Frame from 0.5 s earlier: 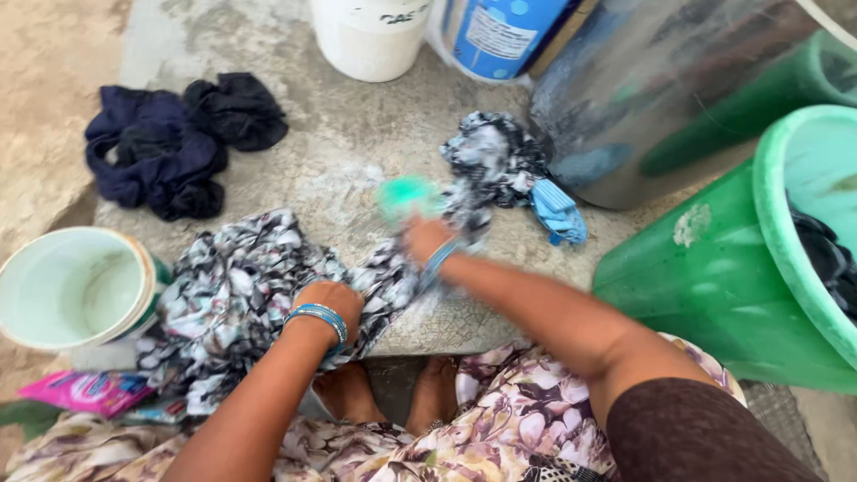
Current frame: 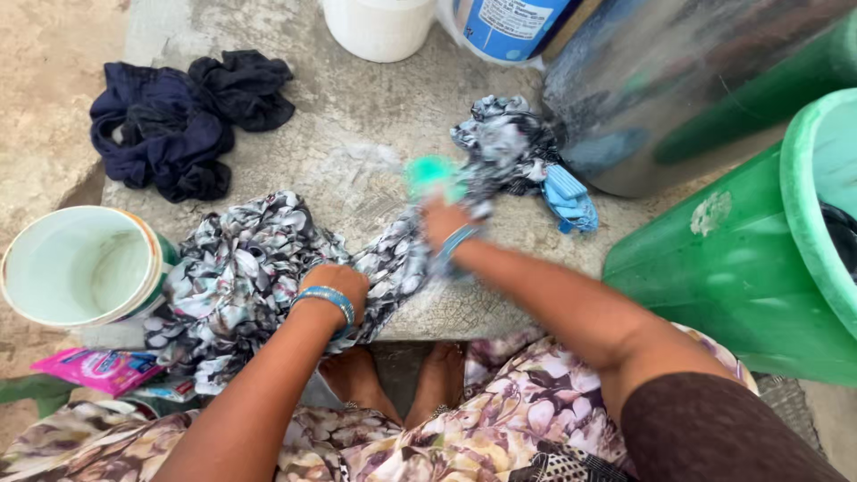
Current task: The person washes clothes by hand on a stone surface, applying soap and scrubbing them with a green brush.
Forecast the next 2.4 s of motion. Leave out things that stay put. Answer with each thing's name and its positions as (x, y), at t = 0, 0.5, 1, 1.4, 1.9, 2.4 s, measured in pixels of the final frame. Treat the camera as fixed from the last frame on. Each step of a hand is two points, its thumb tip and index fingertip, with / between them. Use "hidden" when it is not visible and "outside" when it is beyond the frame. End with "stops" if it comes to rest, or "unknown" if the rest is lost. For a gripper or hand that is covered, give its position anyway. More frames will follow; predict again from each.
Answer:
green scrub brush: (434, 182) (445, 183) (427, 183) (459, 173) (477, 155) (473, 166)
black and white floral garment: (375, 265) (374, 263) (384, 240) (398, 242) (362, 251) (356, 248)
left hand: (350, 306)/(350, 296) (348, 302)/(350, 292) (402, 307)/(381, 249) (381, 263)/(383, 258) (335, 280)/(329, 279) (332, 280)/(327, 281)
right hand: (429, 215)/(426, 208) (433, 210)/(446, 194) (433, 186)/(429, 163) (462, 174)/(456, 156) (478, 181)/(463, 155) (461, 195)/(463, 189)

